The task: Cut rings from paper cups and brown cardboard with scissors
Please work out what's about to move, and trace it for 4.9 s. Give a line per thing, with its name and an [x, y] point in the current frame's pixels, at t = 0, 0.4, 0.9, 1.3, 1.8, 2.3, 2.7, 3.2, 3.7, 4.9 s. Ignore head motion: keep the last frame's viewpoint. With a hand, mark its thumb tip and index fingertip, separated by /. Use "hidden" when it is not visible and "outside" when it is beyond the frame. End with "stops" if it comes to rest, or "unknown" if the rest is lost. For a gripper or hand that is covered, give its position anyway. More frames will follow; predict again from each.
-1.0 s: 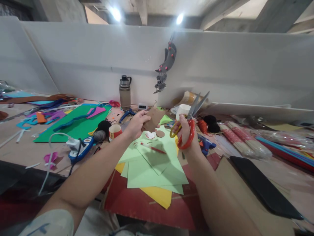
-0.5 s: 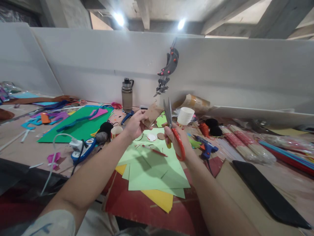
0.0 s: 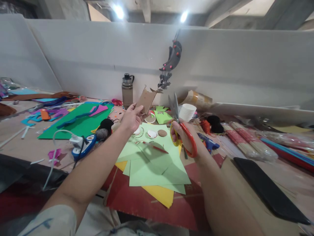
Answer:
scissors with red and yellow handles: [179, 122] [178, 122] [185, 120] [181, 121] [164, 137] [147, 156] [145, 158] stops
brown cardboard piece: [146, 100] [148, 102] [157, 118] [150, 105] [136, 97] [151, 105] [152, 107] [150, 107] [158, 129] [161, 162]
left hand: [144, 106]/[140, 105] [144, 107]/[140, 107] [153, 119]/[150, 117] [147, 109]/[143, 108] [132, 102]/[130, 103] [146, 109]/[142, 109] [147, 110]/[144, 110] [145, 108]/[142, 109] [151, 126]/[151, 122] [160, 126]/[156, 127]
right hand: [170, 122]/[174, 130] [172, 122]/[173, 129] [180, 117]/[175, 120] [175, 120]/[171, 123] [157, 142]/[160, 143] [153, 167]/[147, 153] [156, 144]/[156, 147] [161, 134]/[164, 130] unknown

